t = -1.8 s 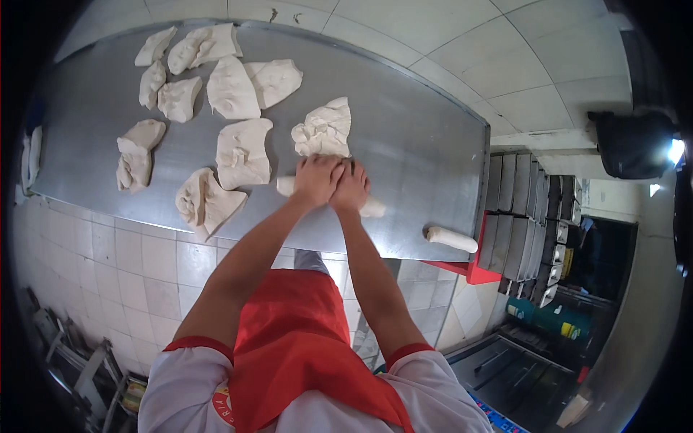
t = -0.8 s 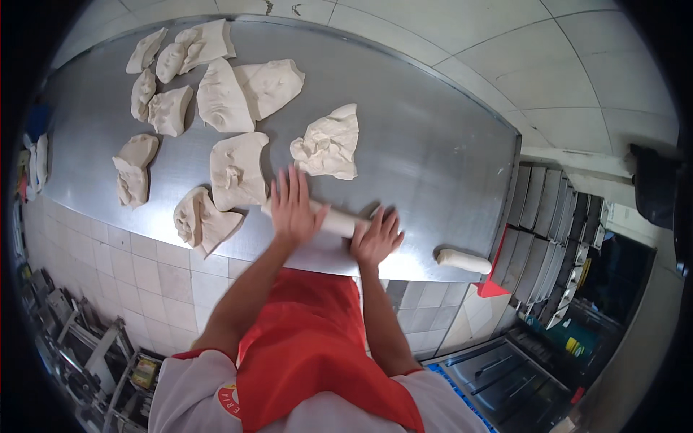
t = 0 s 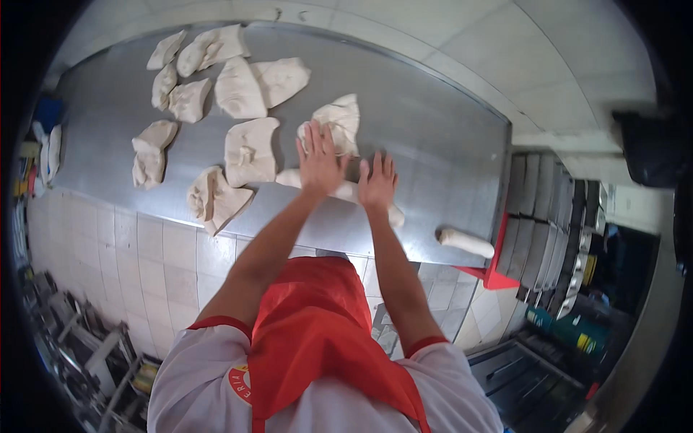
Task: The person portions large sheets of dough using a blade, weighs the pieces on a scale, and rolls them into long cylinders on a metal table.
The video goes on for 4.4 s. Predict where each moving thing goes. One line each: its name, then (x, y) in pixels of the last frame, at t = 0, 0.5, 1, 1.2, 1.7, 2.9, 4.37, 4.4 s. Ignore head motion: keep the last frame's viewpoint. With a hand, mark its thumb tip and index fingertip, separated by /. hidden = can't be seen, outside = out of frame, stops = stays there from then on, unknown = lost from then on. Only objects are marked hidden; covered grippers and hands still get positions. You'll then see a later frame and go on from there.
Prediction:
pale dough piece: (342, 191) (339, 216) (379, 208) (471, 217) (476, 224) stops
pale dough piece: (336, 124) (336, 124) (336, 124) (336, 124) (305, 124) (348, 185) stops
left hand: (345, 160)/(326, 134) (316, 211)/(305, 190) (354, 214)/(347, 195) (449, 223)/(439, 201) (309, 131)/(298, 111) (319, 208)/(334, 178) (342, 168)/(346, 155) (344, 164)/(348, 151)
right hand: (361, 172)/(375, 161) (361, 229)/(380, 218) (402, 221)/(408, 206) (480, 233)/(490, 217) (463, 253)/(468, 244) (327, 204)/(339, 178) (348, 175)/(352, 169) (349, 169)/(353, 162)

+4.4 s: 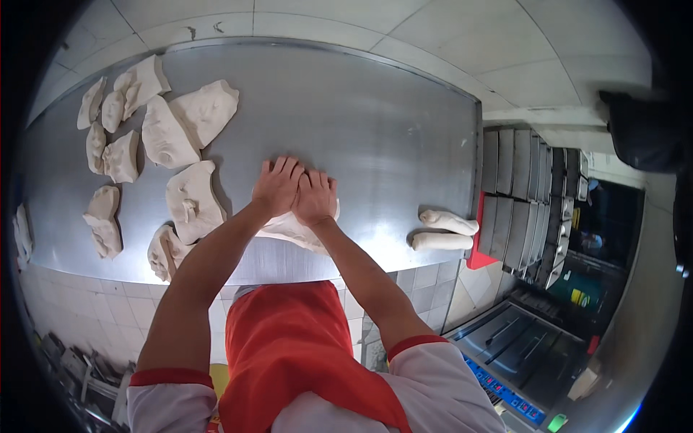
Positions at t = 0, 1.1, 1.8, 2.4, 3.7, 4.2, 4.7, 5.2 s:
pale dough piece: (298, 215) (294, 218) (293, 225) (286, 242) (300, 209) (306, 220) (308, 217) (455, 202)
left hand: (296, 188)/(298, 171) (298, 202)/(298, 183) (284, 240)/(278, 212) (278, 245)/(277, 220) (305, 189)/(290, 164) (285, 224)/(285, 201) (269, 224)/(266, 196) (427, 213)/(437, 189)
right hand: (302, 193)/(305, 184) (297, 202)/(306, 192) (299, 245)/(316, 224) (300, 250)/(313, 228) (302, 194)/(314, 171) (322, 223)/(340, 203) (341, 228)/(349, 204) (466, 218)/(470, 201)

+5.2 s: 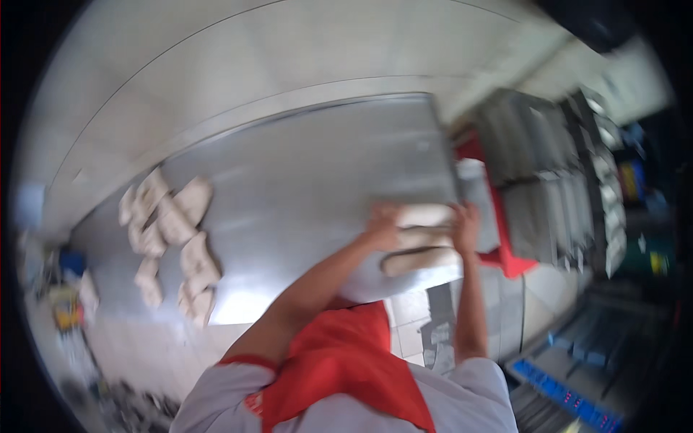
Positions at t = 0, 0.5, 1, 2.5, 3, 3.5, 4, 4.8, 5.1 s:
pale dough piece: (199, 261) (204, 259) (212, 297) (261, 277) (268, 275) (258, 263) (258, 269) (263, 276) (265, 268)
left hand: (395, 236)/(401, 208) (210, 259)/(196, 235) (213, 297)/(215, 287) (269, 258)/(270, 248) (274, 251)/(272, 242) (264, 246)/(261, 225) (270, 248)/(267, 237) (271, 284)/(266, 261) (271, 272)/(262, 249)
right hand: (455, 228)/(452, 209) (354, 241)/(349, 220) (239, 277)/(231, 252) (271, 247)/(276, 246) (273, 242)/(280, 240) (264, 242)/(269, 233) (266, 242)/(272, 235) (277, 279)/(287, 265) (279, 276)/(290, 255)

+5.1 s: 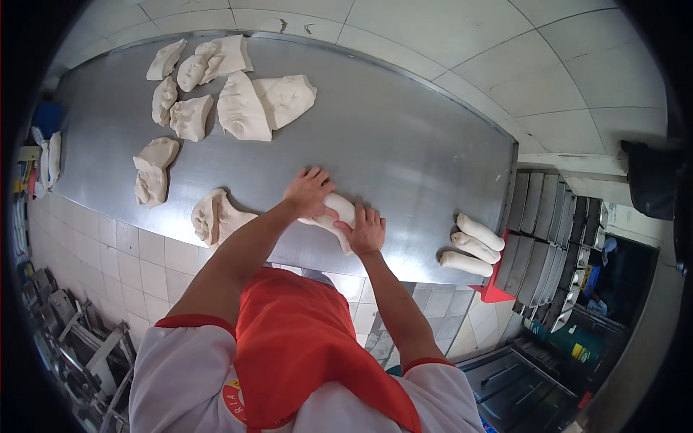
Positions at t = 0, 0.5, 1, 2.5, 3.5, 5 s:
pale dough piece: (338, 210) (330, 213) (323, 209) (347, 194) (340, 190) (338, 187)
left hand: (334, 215)/(332, 186) (326, 225)/(325, 199) (316, 222)/(321, 193) (349, 173)/(353, 149) (328, 171)/(316, 145) (304, 180)/(311, 162)
right hand: (337, 222)/(358, 205) (328, 226)/(349, 210) (320, 223)/(341, 206) (326, 158)/(339, 140) (353, 194)/(365, 181) (362, 203)/(371, 187)

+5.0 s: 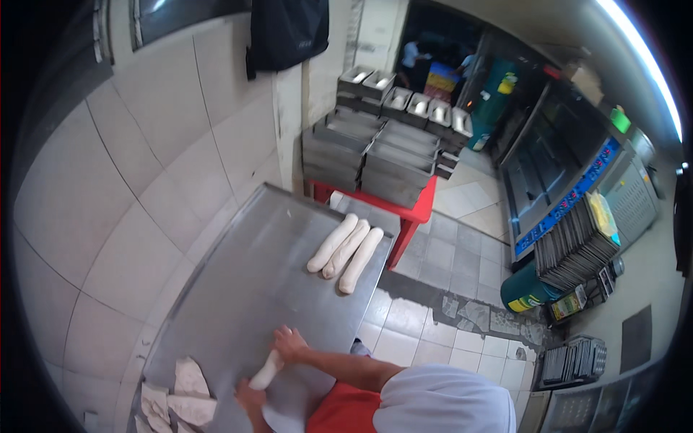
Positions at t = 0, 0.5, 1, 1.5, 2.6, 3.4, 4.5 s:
pale dough piece: (267, 370) (304, 232) (313, 241) stops
pale dough piece: outside outside outside outside (269, 405) (276, 394) (273, 395)
left hand: (260, 391)/(247, 381) (298, 261)/(281, 249) outside outside (268, 412)/(242, 411) (258, 382)/(243, 374) (255, 382)/(239, 369)
right hand: (284, 355)/(274, 345) (324, 225)/(311, 215) (339, 254)/(333, 241) (283, 419)/(267, 407) (293, 388)/(279, 368) (247, 370)/(251, 369) (245, 376)/(241, 368)

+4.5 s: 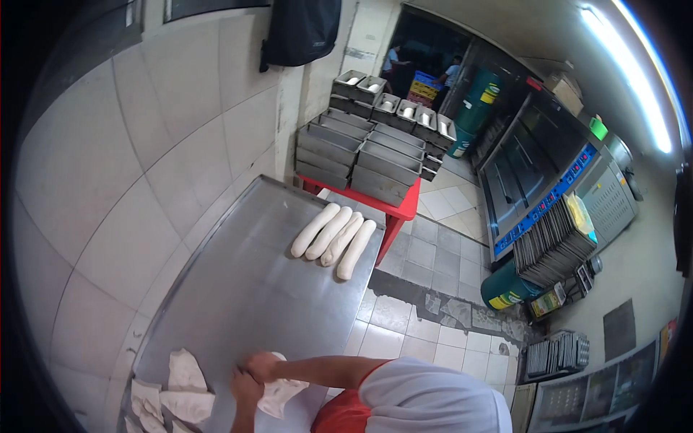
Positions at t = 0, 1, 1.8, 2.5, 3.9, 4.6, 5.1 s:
pale dough piece: (277, 389) (270, 388) (275, 391) (280, 398) (316, 414) outside (258, 408)
left hand: (255, 376)/(238, 363) (255, 375)/(239, 365) (273, 390)/(255, 383) (285, 402)/(262, 392) (295, 411)/(272, 398) (293, 429)/(280, 419) (241, 389)/(232, 383)
right hand: (247, 369)/(241, 361) (250, 377)/(248, 369) (264, 387)/(266, 372) (285, 399)/(280, 382) (302, 407)/(284, 391) (288, 426)/(274, 415) (246, 393)/(241, 381)

